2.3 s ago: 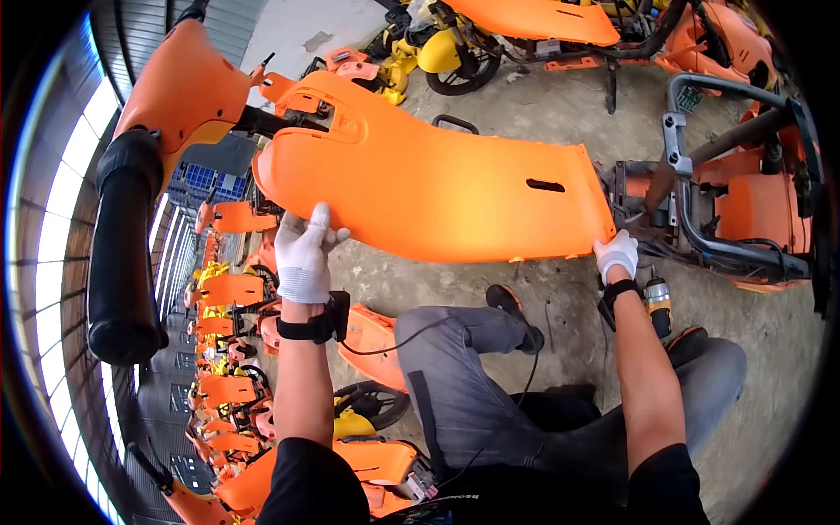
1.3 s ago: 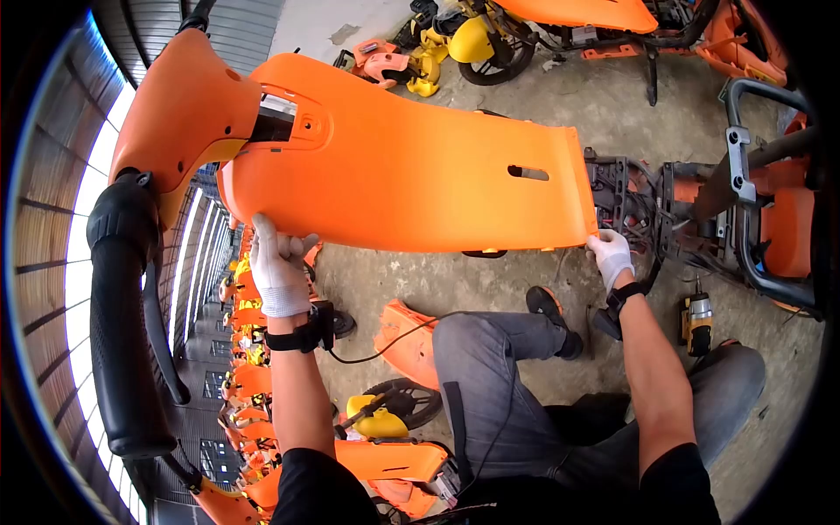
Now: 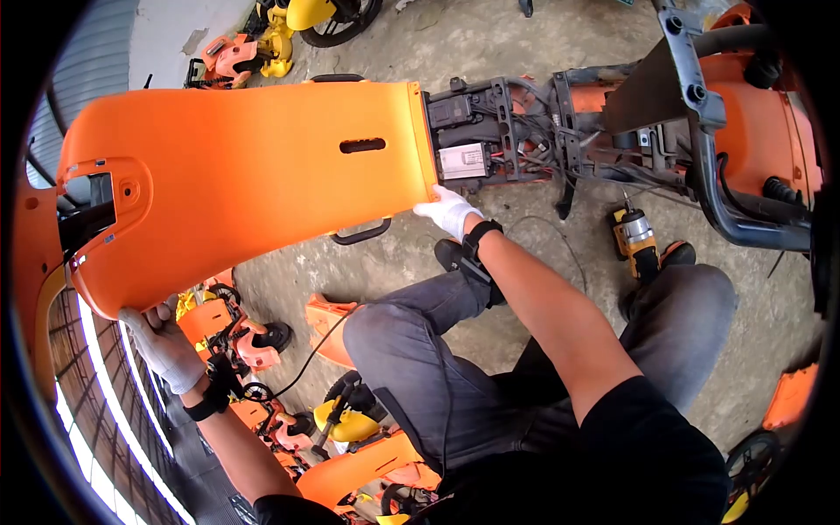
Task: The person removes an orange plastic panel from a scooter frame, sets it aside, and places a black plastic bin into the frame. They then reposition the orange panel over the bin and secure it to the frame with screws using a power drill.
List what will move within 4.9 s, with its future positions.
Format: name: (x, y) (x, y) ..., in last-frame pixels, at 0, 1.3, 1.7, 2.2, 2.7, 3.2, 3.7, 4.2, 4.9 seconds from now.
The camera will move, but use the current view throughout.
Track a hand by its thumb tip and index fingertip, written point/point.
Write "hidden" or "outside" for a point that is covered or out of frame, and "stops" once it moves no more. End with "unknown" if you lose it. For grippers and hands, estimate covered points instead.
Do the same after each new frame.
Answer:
large orange plastic panel with slot: (243, 171) (260, 179) (263, 176) (266, 173) (288, 192) (321, 200) (329, 201) (331, 200) (333, 208)
left hand: (123, 306)/(142, 296) (224, 259)/(220, 254) (235, 253)/(230, 247) (286, 226)/(281, 227) (432, 204)/(437, 215) (429, 191)/(431, 193) (431, 193)/(435, 192) stops
right hand: (416, 204)/(424, 193) (434, 195)/(427, 169) (434, 193)/(431, 172) (432, 197)/(432, 178) (447, 189)/(438, 170) (422, 132)/(420, 121) (410, 103)/(406, 92) (410, 106)/(415, 90) (411, 108)/(417, 90)

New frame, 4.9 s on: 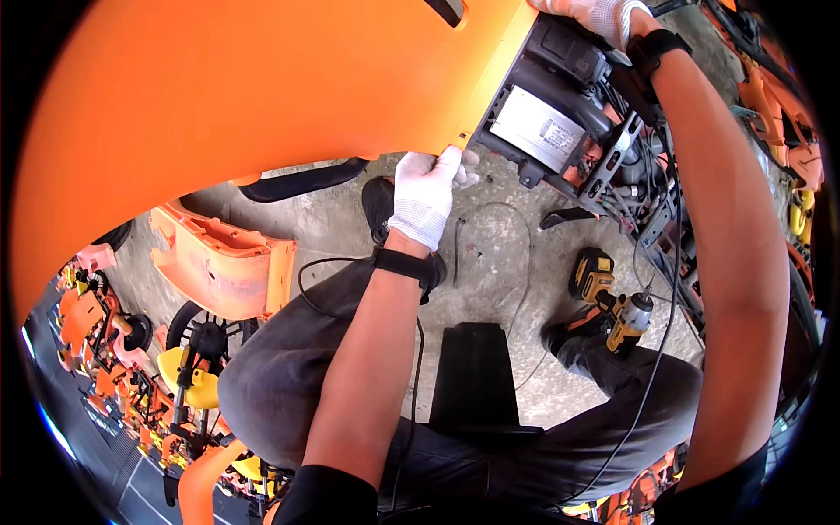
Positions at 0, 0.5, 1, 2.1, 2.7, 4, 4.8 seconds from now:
large orange plastic panel with slot: (249, 79) (252, 67) (252, 22) (306, 90) (297, 103) (283, 92) (161, 152)
left hand: (456, 144)/(463, 139) (455, 146)/(464, 142) (456, 146)/(463, 144) (454, 142)/(459, 144) (453, 142)/(443, 142) (454, 140)/(464, 157) (464, 152)/(465, 160)
right hand: outside outside (539, 7)/outside (534, 256)/(530, 250) (482, 180)/(491, 169) (486, 196)/(493, 192) (526, 241)/(527, 233)

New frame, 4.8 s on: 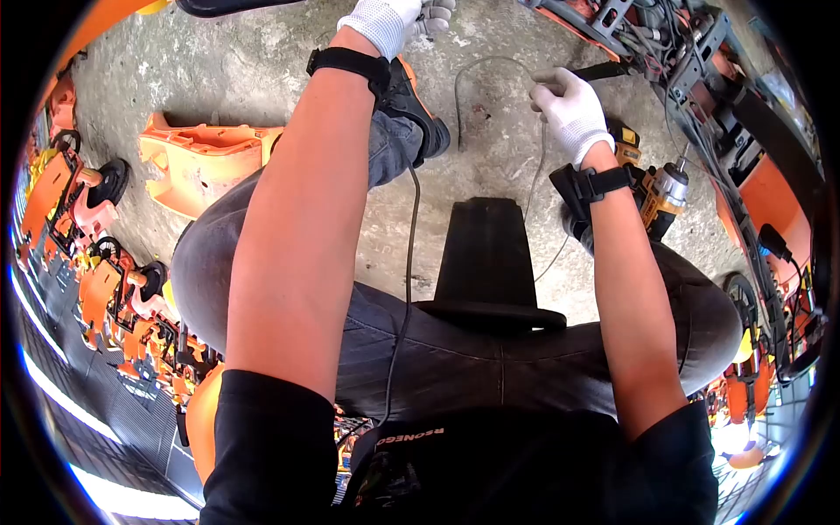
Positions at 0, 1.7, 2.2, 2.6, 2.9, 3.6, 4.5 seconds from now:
yellow DeWalt power drill: (660, 193) hidden hidden hidden hidden (649, 187) (401, 71)

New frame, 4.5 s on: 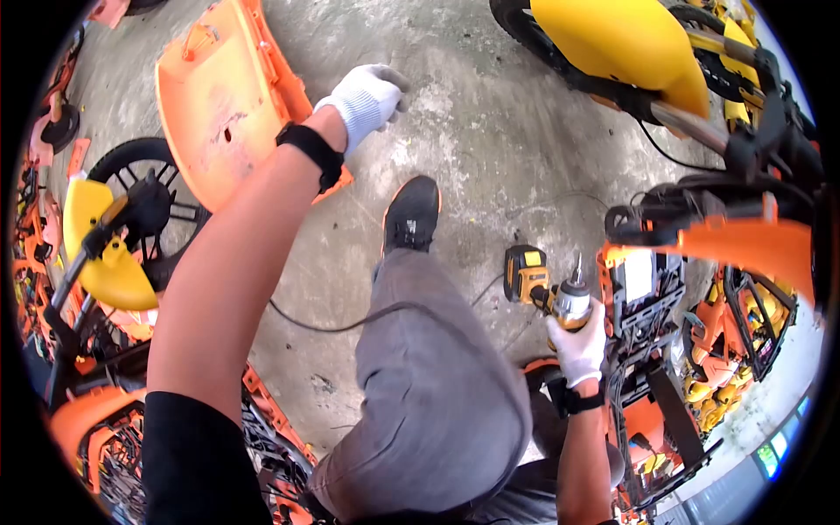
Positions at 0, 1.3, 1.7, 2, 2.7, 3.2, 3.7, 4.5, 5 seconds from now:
yellow DeWalt power drill: (556, 295) (554, 282) (553, 281) (555, 281) (560, 304) (564, 295) (619, 398) (653, 420) (673, 414)
left hand: (408, 80)/(408, 89) (516, 95)/(518, 100) (519, 175)/(527, 174) (515, 182)/(526, 185) (497, 202)/(493, 211) (495, 223)/(499, 228) (562, 303)/(541, 306) (690, 369)/(682, 356) (692, 353)/(687, 343)
right hand: (552, 317)/(584, 297) (549, 305)/(583, 285) (549, 304)/(582, 284) (555, 306)/(583, 278) (539, 311)/(552, 286) (535, 296)/(549, 280) (595, 403)/(606, 376) (680, 414)/(674, 395) (668, 425)/(666, 400)

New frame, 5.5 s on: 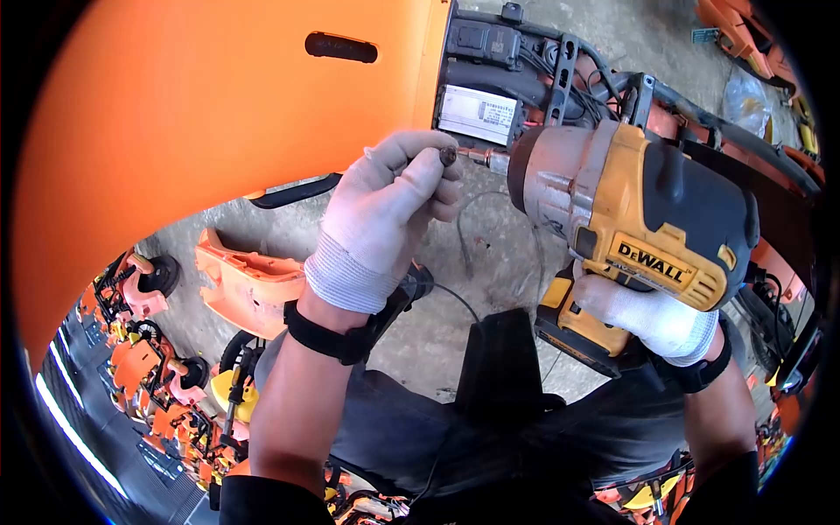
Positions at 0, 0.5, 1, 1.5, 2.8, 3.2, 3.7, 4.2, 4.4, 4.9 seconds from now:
large orange plastic panel with slot: (217, 105) (217, 105) (217, 105) (217, 105) (280, 131) (284, 133) (293, 131) (296, 135) stops
yellow DeWalt power drill: (630, 236) (627, 239) (622, 242) (644, 193) outside outside outside stops
small dark screw: (448, 156) (454, 161) (465, 169) hidden outside (452, 1) (438, 0) stops
left hand: (430, 144)/(452, 137) (435, 133)/(457, 152) (445, 139)/(458, 158) (442, 70)/(469, 86) (469, 1)/outside outside/(471, 0) outside (438, 12)/(453, 3) (441, 11)/(455, 3) (440, 13)/(460, 3)
right hand: (591, 291)/(591, 239) (586, 301)/(584, 227) (583, 289)/(571, 236) (617, 238)/(600, 158) outside outside outside outside outside outside

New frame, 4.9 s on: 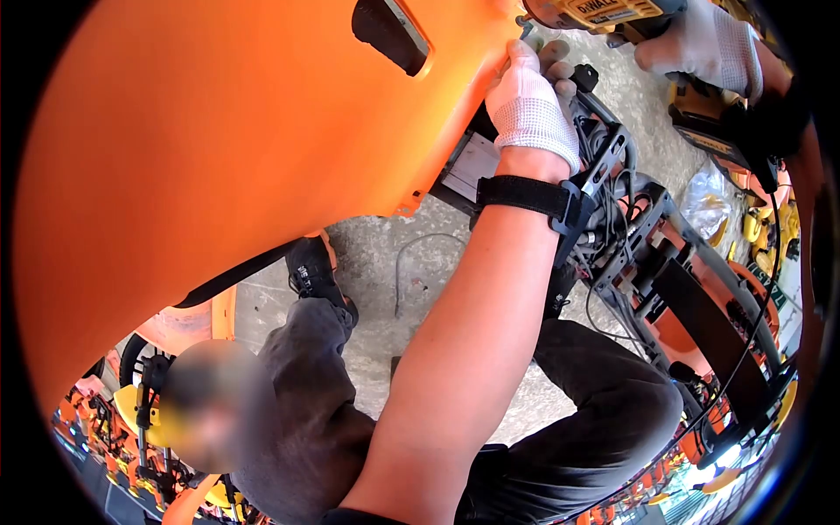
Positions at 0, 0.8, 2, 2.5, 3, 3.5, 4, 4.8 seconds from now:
large orange plastic panel with slot: (243, 131) (243, 133) (241, 126) (167, 126) stops
yellow DeWalt power drill: (633, 18) (634, 21) (734, 100) (741, 352) (623, 411) (608, 377) (598, 394) (556, 370)
small dark screw: hidden hidden hidden hidden (431, 389) (440, 382) (446, 400) (437, 291)
left hand: (512, 36)/(541, 36) (511, 34)/(541, 40) (517, 38)/(550, 52) (553, 213)/(551, 218) (414, 396)/(445, 363) (419, 391)/(450, 355) (426, 397)/(458, 379) (419, 291)/(440, 277)
right hand: (642, 51)/(632, 27) (644, 47)/(633, 26) (684, 46)/(673, 28) (710, 361)/(713, 302) (590, 425)/(617, 383) (568, 392)/(591, 362) (580, 404)/(582, 377) (526, 403)/(537, 365)

